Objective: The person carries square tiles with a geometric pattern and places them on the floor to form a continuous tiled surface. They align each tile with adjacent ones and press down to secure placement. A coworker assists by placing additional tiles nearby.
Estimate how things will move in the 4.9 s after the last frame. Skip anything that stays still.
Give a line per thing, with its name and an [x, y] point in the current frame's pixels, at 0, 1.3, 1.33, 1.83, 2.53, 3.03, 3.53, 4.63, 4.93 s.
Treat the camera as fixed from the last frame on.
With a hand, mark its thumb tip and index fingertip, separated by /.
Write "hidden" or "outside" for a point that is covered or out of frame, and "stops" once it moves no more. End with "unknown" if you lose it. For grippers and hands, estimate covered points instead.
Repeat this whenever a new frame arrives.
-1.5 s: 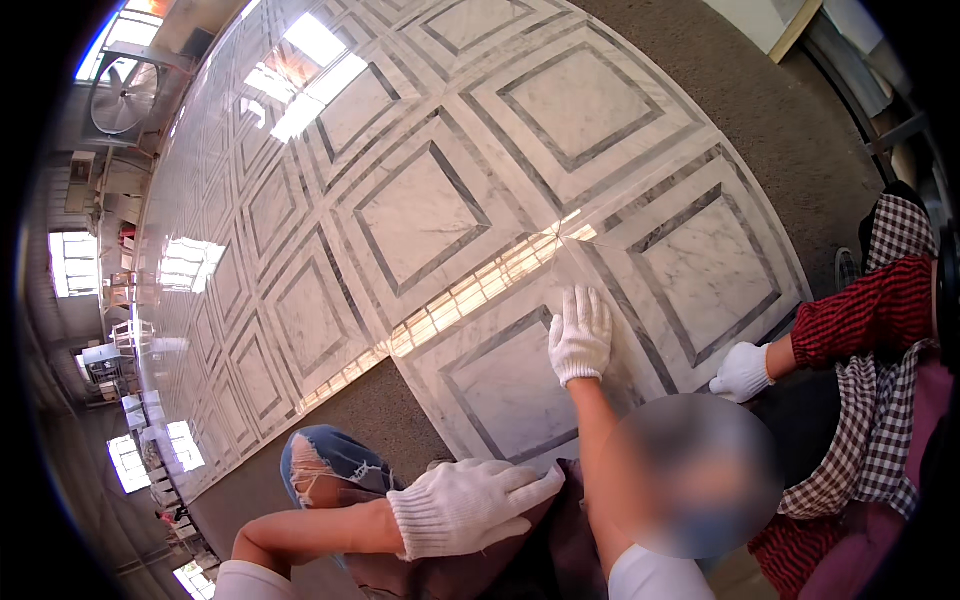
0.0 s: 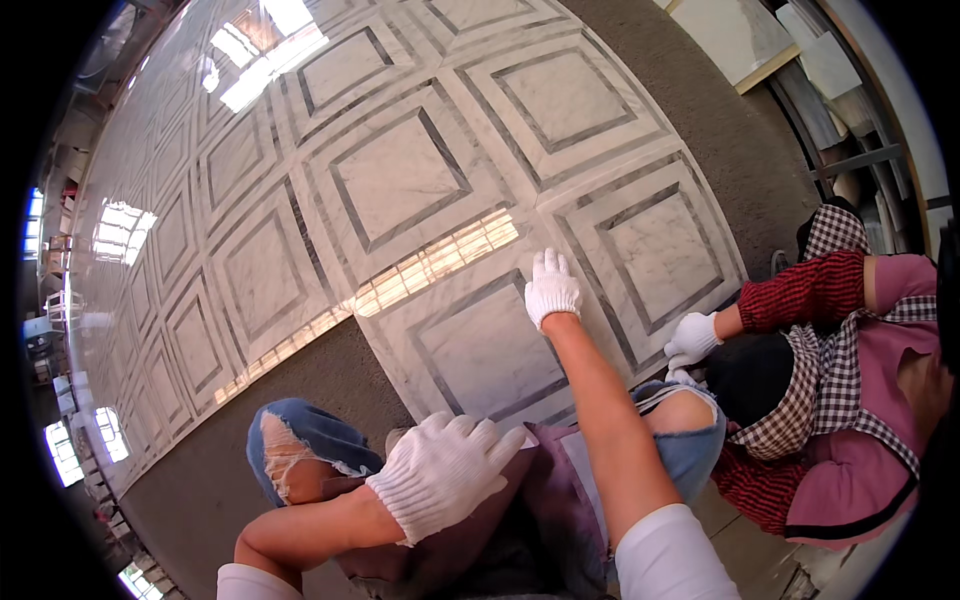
left hand: [496, 481]/[516, 433] [501, 494]/[512, 448] [502, 494]/[514, 447] [506, 476]/[522, 431] [515, 467]/[526, 414] [485, 478]/[492, 435] [491, 478]/[496, 439] [501, 591]/[508, 566] outside/[511, 590]
right hand: [530, 282]/[542, 253] [533, 296]/[542, 262] [533, 296]/[542, 262] [526, 295]/[532, 263] [506, 346]/[507, 320] [505, 361]/[509, 333] [508, 368]/[513, 336] [534, 365]/[534, 334] [570, 471]/[576, 446]

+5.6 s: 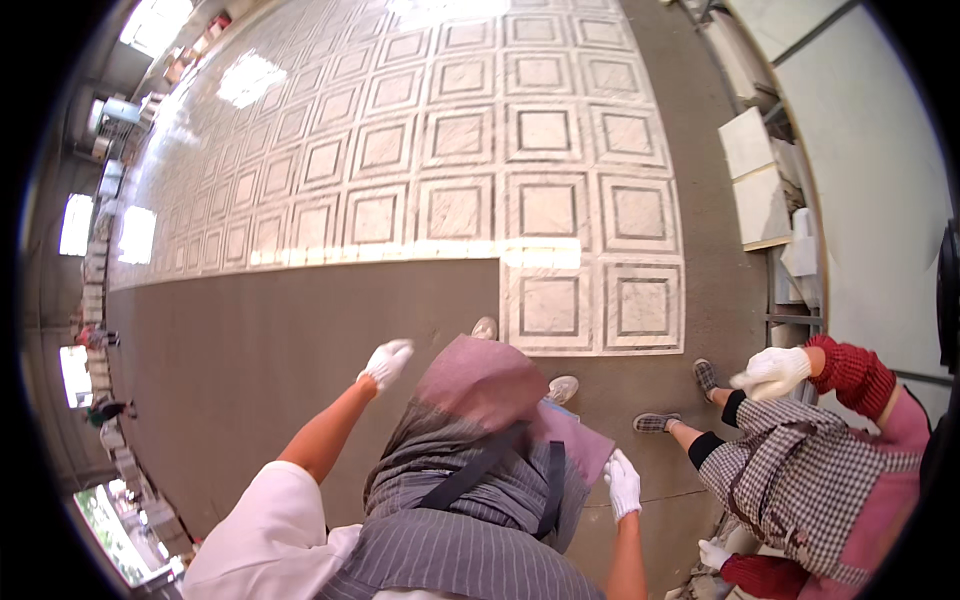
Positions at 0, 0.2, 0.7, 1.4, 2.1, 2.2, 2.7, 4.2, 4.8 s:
left hand: [408, 351]/[411, 346] [399, 386]/[399, 383] [458, 182]/[466, 186] [497, 383]/[501, 383] [514, 555]/[519, 547] [547, 545]/[551, 540] outside outside outside
right hand: [612, 464]/[614, 452] [607, 509]/[608, 500] [386, 472]/[383, 465] [364, 467]/[368, 463] [402, 583]/[407, 578] [417, 588]/[421, 583] [420, 569]/[419, 564] outside outside

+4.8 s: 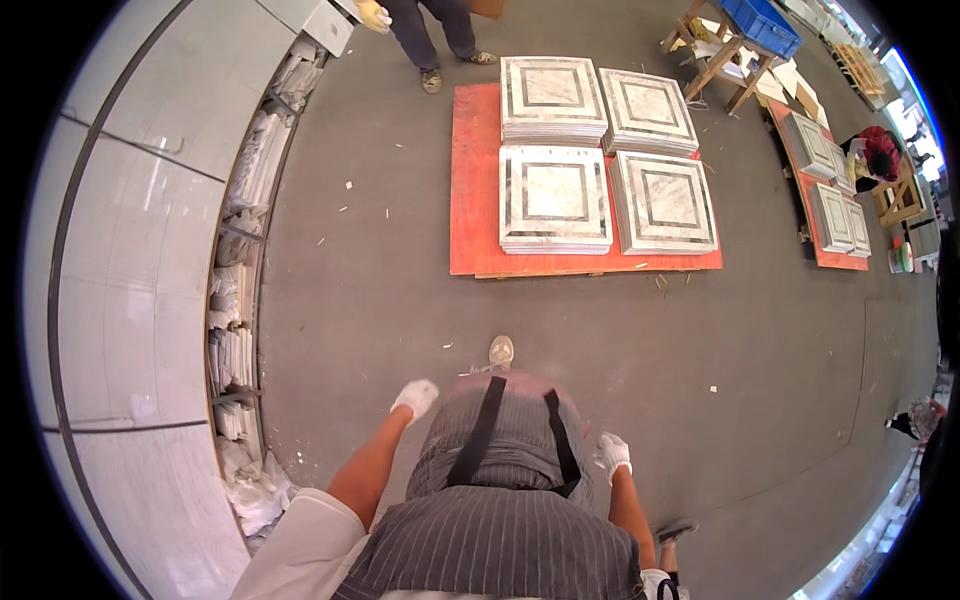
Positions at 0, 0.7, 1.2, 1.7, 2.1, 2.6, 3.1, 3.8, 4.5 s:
square marble tile with gray geometric borders: [555, 192] [555, 192] [554, 203] [554, 210] [555, 202] [567, 190] [567, 190] [569, 158] [568, 179]
thin cardboard separator sheet: hidden hidden hidden hidden hidden hidden hidden [593, 138] [736, 129]
left hand: [438, 394]/[437, 397] [512, 251]/[505, 257] [517, 216]/[498, 217] [515, 214]/[507, 224] [513, 196]/[505, 215] [522, 180]/[519, 196] [512, 151]/[508, 171] [561, 106]/[548, 106] [543, 129]/[543, 131]
right hand: [606, 435]/[605, 431] [630, 245]/[634, 251] [609, 216]/[623, 220] [608, 218]/[624, 223] [619, 204]/[629, 214] [635, 171]/[636, 178] [647, 159]/[642, 164] [649, 138]/[636, 145] [788, 170]/[787, 172]

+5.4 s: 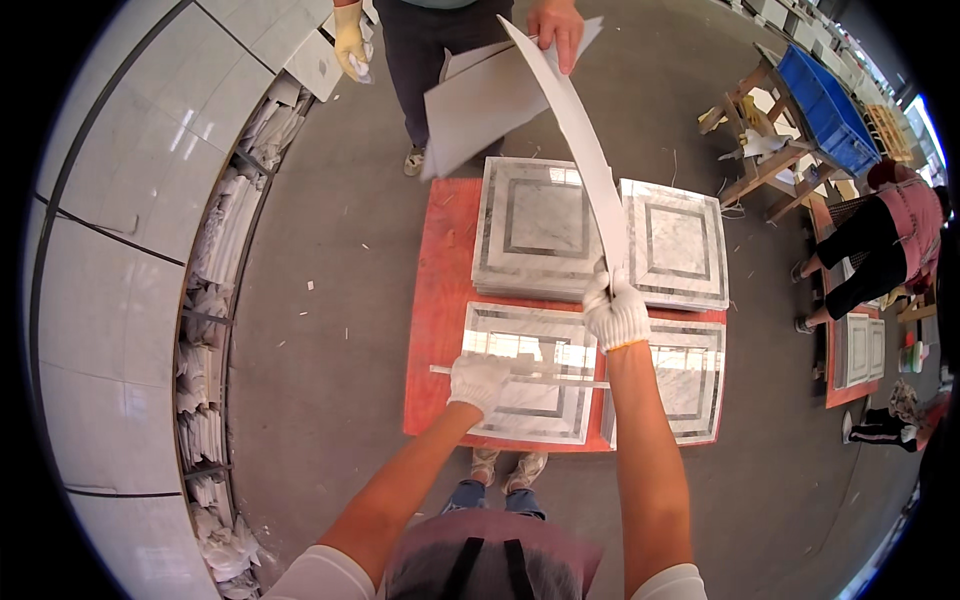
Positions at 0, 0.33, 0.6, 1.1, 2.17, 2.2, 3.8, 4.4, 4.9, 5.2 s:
square marble tile with gray geometric borders: [523, 379] [521, 377] [527, 368] [541, 373] [540, 385] [540, 387] outside hidden hidden hidden
thin cardboard separator sheet: [582, 142] [587, 167] [594, 169] hidden hidden hidden hidden hidden hidden hidden
left hand: [499, 377]/[498, 374] [497, 375]/[495, 372] [496, 368]/[496, 365] [502, 379]/[498, 371] [457, 365]/[465, 373] [455, 366]/[463, 373] outside unknown
right hand: [620, 267]/[609, 258] [596, 261]/[587, 259] [601, 245]/[590, 245] [658, 369]/[627, 376] [611, 377]/[601, 383] [607, 379]/[597, 386] outside unknown

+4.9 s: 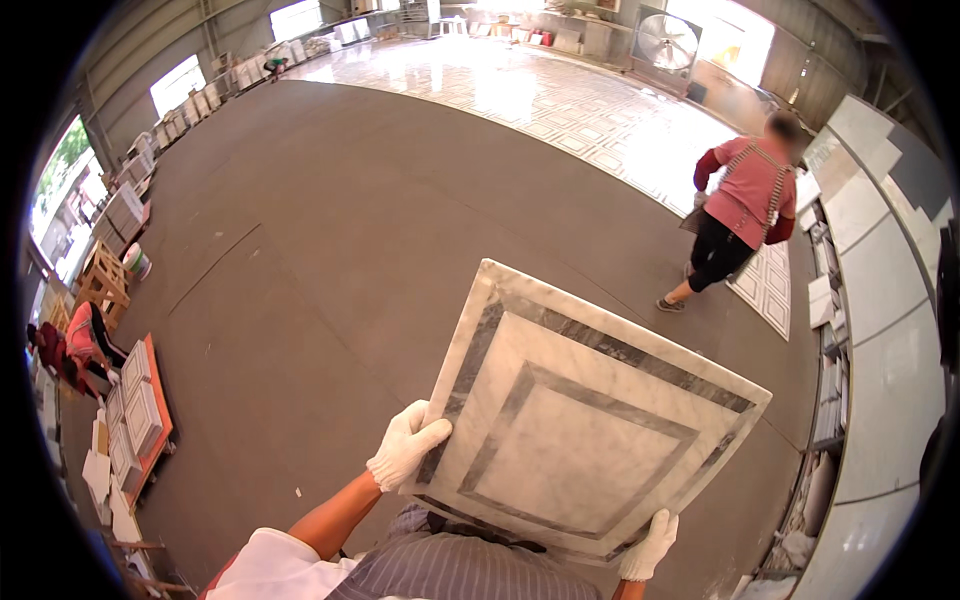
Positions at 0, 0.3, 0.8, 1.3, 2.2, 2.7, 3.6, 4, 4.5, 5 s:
square marble tile with gray geometric borders: [578, 454] [637, 349] [638, 216] [639, 158] [638, 104] [656, 94] [684, 97] [686, 113] [697, 132] [704, 149]
left hand: [451, 425]/[449, 422] [541, 324]/[536, 331] [566, 195]/[560, 205] [581, 143]/[581, 149] [597, 87]/[597, 91] [621, 81]/[621, 85] [658, 81]/[658, 84] [663, 96]/[662, 100] [676, 112]/[674, 116] [684, 129]/[682, 133]
right hand: [666, 509]/[663, 496] [708, 395]/[698, 399] [700, 269]/[692, 276] [695, 185]/[692, 189] [681, 127]/[680, 133] [690, 111]/[689, 117] [710, 113]/[711, 119] [711, 127]/[712, 137] [720, 148]/[721, 160] [727, 164]/[727, 175]

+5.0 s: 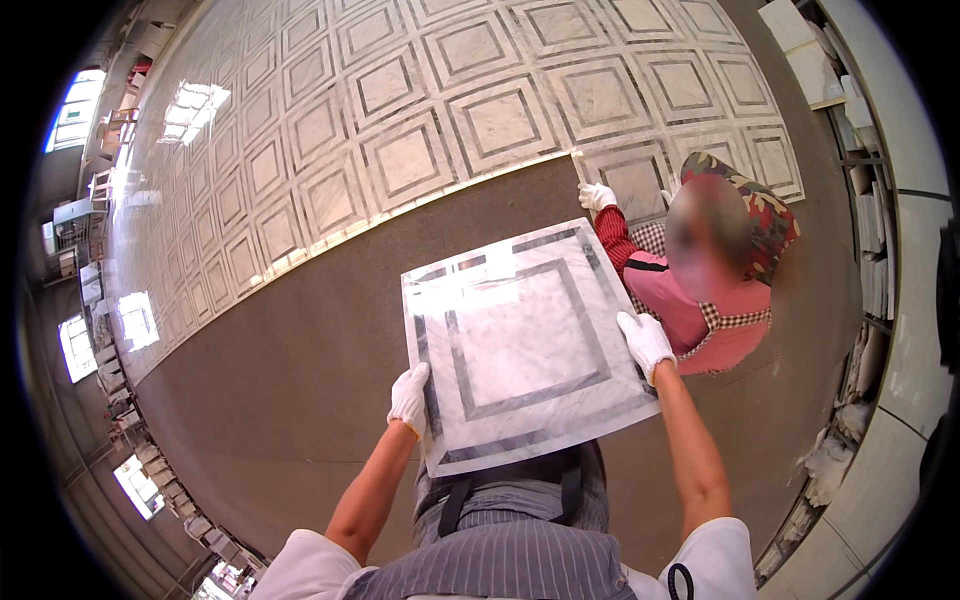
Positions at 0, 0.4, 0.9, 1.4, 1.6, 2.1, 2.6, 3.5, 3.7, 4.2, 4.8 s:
square marble tile with gray geometric borders: [523, 339] [519, 281] [519, 245] [531, 236] [535, 229] [539, 224] [541, 222] [544, 214] stops
left hand: [426, 364]/[435, 366] [446, 306]/[451, 307] [465, 263]/[468, 266] [482, 252]/[488, 260] [486, 245]/[493, 254] [488, 240]/[495, 248] [489, 237]/[496, 246] [495, 227]/[501, 236] [492, 227]/[499, 235] stops
right hand: [621, 315]/[635, 322] [594, 262]/[603, 276] [578, 231]/[584, 244] [584, 225]/[588, 235] [587, 219]/[591, 228] [587, 214]/[595, 219] [588, 211]/[594, 216] [594, 207]/[604, 215] [585, 193]/[593, 201] [595, 251]/[591, 262] [596, 245]/[589, 257]

